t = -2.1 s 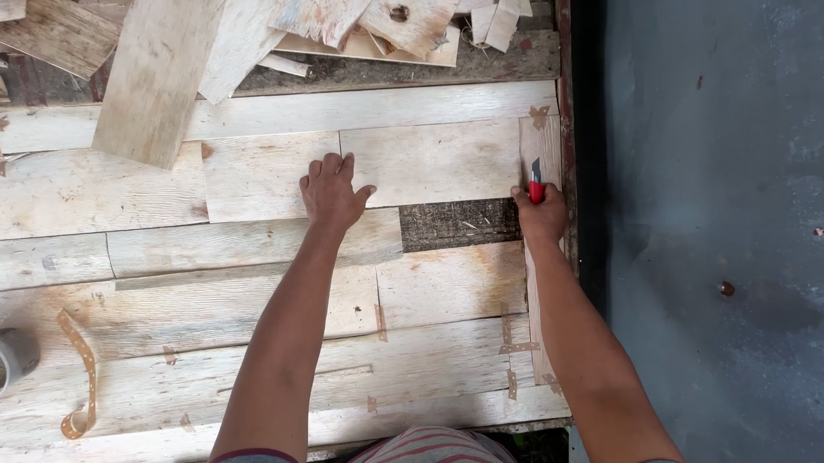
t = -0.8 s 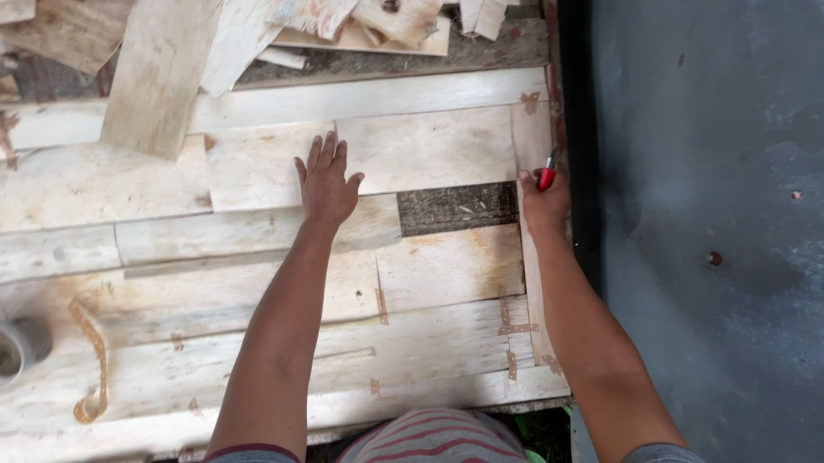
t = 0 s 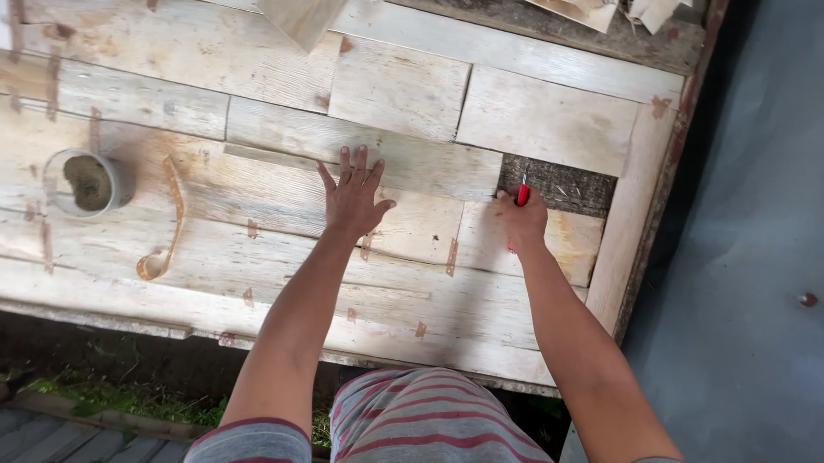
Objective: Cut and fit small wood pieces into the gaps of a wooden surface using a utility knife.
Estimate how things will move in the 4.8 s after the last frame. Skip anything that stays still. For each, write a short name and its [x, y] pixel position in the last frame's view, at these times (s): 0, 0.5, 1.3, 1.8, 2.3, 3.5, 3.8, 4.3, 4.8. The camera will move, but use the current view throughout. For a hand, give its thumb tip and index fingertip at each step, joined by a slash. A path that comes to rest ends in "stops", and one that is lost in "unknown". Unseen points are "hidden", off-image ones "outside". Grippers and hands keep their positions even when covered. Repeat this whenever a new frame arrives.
red utility knife: [521, 197] [523, 203] [521, 202] [522, 200] [519, 199] [467, 239] [466, 191] [445, 174] [450, 169]
left hand: [394, 202]/[381, 162] [438, 202]/[436, 198] [437, 190]/[438, 193] [439, 196]/[437, 194] [440, 187]/[435, 184] [436, 190]/[435, 189] [425, 181]/[425, 182] [356, 182]/[358, 175] [357, 177]/[354, 176]
right hand: [498, 195]/[508, 193] [502, 203]/[510, 195] [499, 204]/[508, 198] [497, 204]/[508, 198] [498, 202]/[510, 194] [457, 246]/[463, 230] [459, 196]/[469, 185] [435, 183]/[449, 179] [437, 187]/[447, 178]

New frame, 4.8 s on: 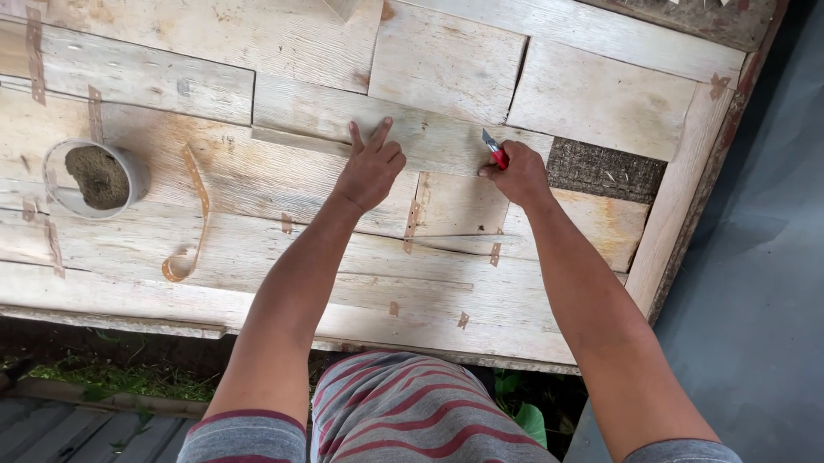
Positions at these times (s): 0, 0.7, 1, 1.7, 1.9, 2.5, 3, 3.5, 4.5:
red utility knife: [497, 153] [499, 152] [498, 152] [496, 152] [495, 152] [491, 154] [504, 149] [457, 167] [449, 166]
long greyish veneer board: [402, 131] [398, 127] [397, 127] [399, 126] [401, 130] [414, 128] [407, 133] [407, 135] [420, 137]
left hand: [398, 163]/[395, 162] [354, 169]/[344, 142] [354, 169]/[342, 145] [375, 150]/[374, 118] [418, 155]/[381, 117] [442, 168]/[416, 116] [439, 167]/[416, 113] stops
right hand: [483, 172]/[493, 163] [482, 173]/[493, 164] [483, 174]/[493, 165] [482, 175]/[492, 166] [482, 174]/[493, 167] [483, 169]/[494, 160] [498, 153]/[505, 157] [461, 171]/[467, 167] [458, 172]/[464, 167]

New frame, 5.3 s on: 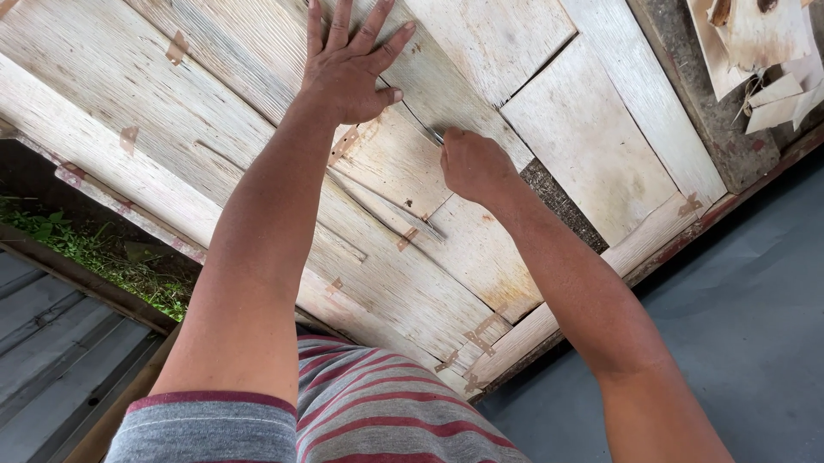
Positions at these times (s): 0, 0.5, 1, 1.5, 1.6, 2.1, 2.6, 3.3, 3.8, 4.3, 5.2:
red utility knife: [438, 136] [452, 152] [468, 165] [486, 186] [479, 187] [441, 148] [420, 200] [545, 122] [651, 106] [501, 205] [497, 205]
long greyish veneer board: [415, 67] [419, 67] [425, 68] [404, 60] [401, 52] [371, 27] [396, 39] [396, 39] [396, 39] [388, 26] [385, 28]
long tapered veneer offcut: hidden hidden hidden hidden hidden outside [329, 79] outside outside stops
left hand: [404, 94]/[412, 24] [403, 93]/[413, 23] [405, 93]/[413, 23] [402, 94]/[414, 18] [401, 96]/[412, 18] [386, 77]/[402, 19] [375, 63]/[403, 18] outside outside [426, 95]/[454, 46] [426, 100]/[450, 50]
right hand: [446, 150]/[455, 149] [459, 166]/[468, 162] [471, 178]/[481, 172] [478, 195]/[498, 198] [471, 197]/[490, 197] [439, 154]/[447, 153] [415, 210]/[426, 209] [534, 126]/[546, 134] [646, 81]/[642, 105] [491, 186]/[503, 195] [490, 189]/[494, 194]

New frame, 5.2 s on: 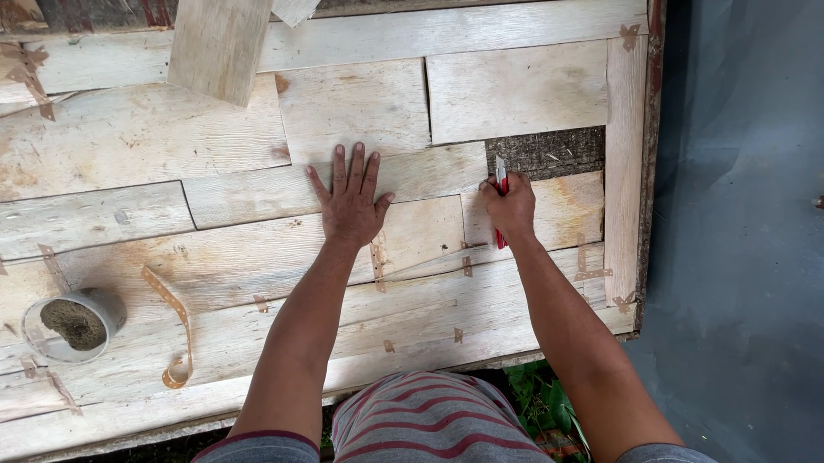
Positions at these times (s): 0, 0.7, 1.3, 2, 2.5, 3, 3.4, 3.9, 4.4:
red utility knife: [501, 188] [503, 184] [501, 187] [498, 186] [507, 179] [384, 95] [390, 32] [416, 41] [403, 57]
long wide beige veneer plank: [221, 45] [221, 45] [221, 45] [221, 45] [221, 45] outside outside outside outside
left hand: [392, 193]/[375, 154] [365, 197]/[350, 157] [362, 199]/[350, 161] [362, 196]/[348, 159] [294, 141]/[273, 122] [247, 85]/[251, 88] [327, 21]/[335, 21] [350, 47]/[362, 45] [272, 52]/[269, 51]
right hand: [485, 185]/[492, 184] [485, 182]/[494, 180] [482, 184]/[491, 183] [482, 184]/[489, 183] [495, 169]/[502, 169] [356, 67]/[367, 56] [358, 1]/outside [393, 32]/outside [382, 40]/[396, 12]

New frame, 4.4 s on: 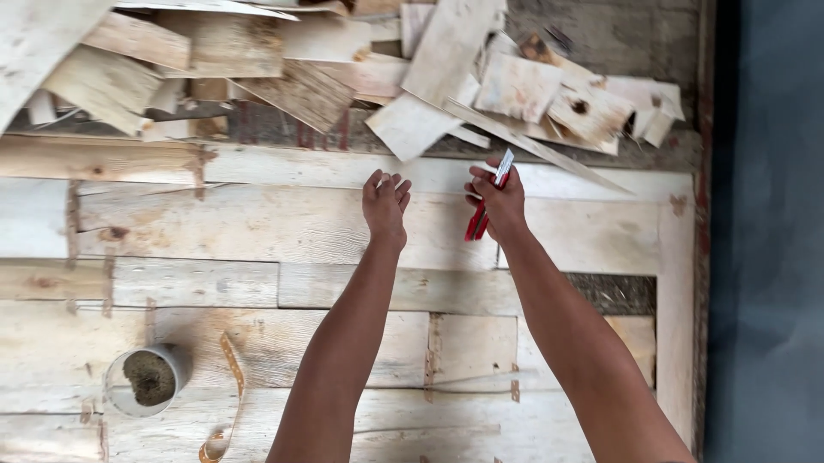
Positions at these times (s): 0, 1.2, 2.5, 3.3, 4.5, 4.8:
red utility knife: [489, 195] [365, 208] [523, 353] [656, 355] [673, 361] [679, 345]
small pale rectangular veneer piece: [324, 39] [324, 39] [462, 298] [594, 316] [601, 316] [602, 305]
brown grainy veneer piece: [299, 93] [301, 168] [334, 125] stops
left hand: [384, 175]/[378, 173] [301, 178]/[306, 176] [413, 305]/[391, 291] [538, 335]/[530, 318] [536, 338]/[532, 319] [540, 332]/[533, 315]
right hand: [475, 182]/[489, 163] [335, 191]/[346, 186] [519, 329]/[523, 324] [649, 332]/[657, 327] [658, 337]/[667, 331] [663, 323]/[671, 319]

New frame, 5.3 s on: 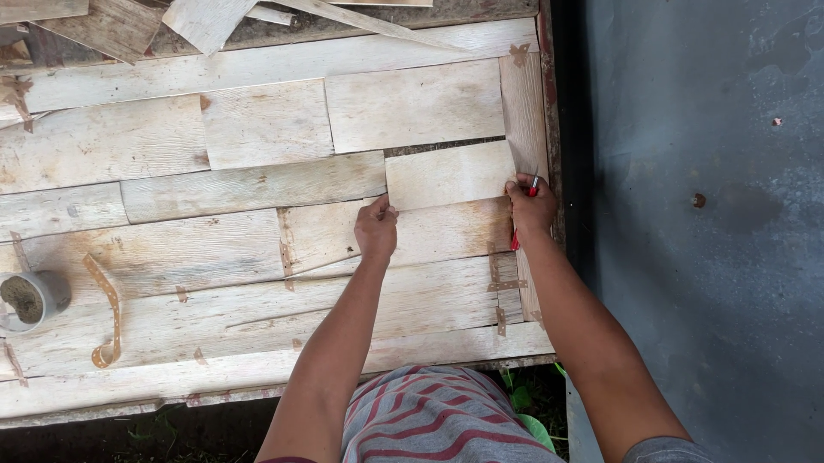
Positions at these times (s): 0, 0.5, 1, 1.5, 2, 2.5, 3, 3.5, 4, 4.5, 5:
red utility knife: [528, 201] [528, 197] [526, 197] [526, 197] [526, 198] [529, 211] [530, 210] [527, 209] [532, 218] [528, 214] [529, 204]
left hand: [388, 210]/[384, 199] [384, 207]/[375, 192] [387, 205]/[380, 193] [387, 203]/[381, 191] [383, 204]/[380, 194] [390, 214]/[388, 204] [389, 217]/[389, 205] [390, 216]/[386, 202] [498, 195]/[493, 159] [501, 194]/[501, 163] [501, 193]/[502, 163]
right hand: [509, 181]/[518, 175] [509, 181]/[517, 172] [510, 180]/[516, 169] [508, 182]/[515, 172] [508, 182]/[516, 171] [513, 194]/[520, 181] [514, 191]/[519, 184] [509, 190]/[515, 183] [527, 190]/[530, 192] [525, 189]/[524, 200] [522, 182]/[527, 186]

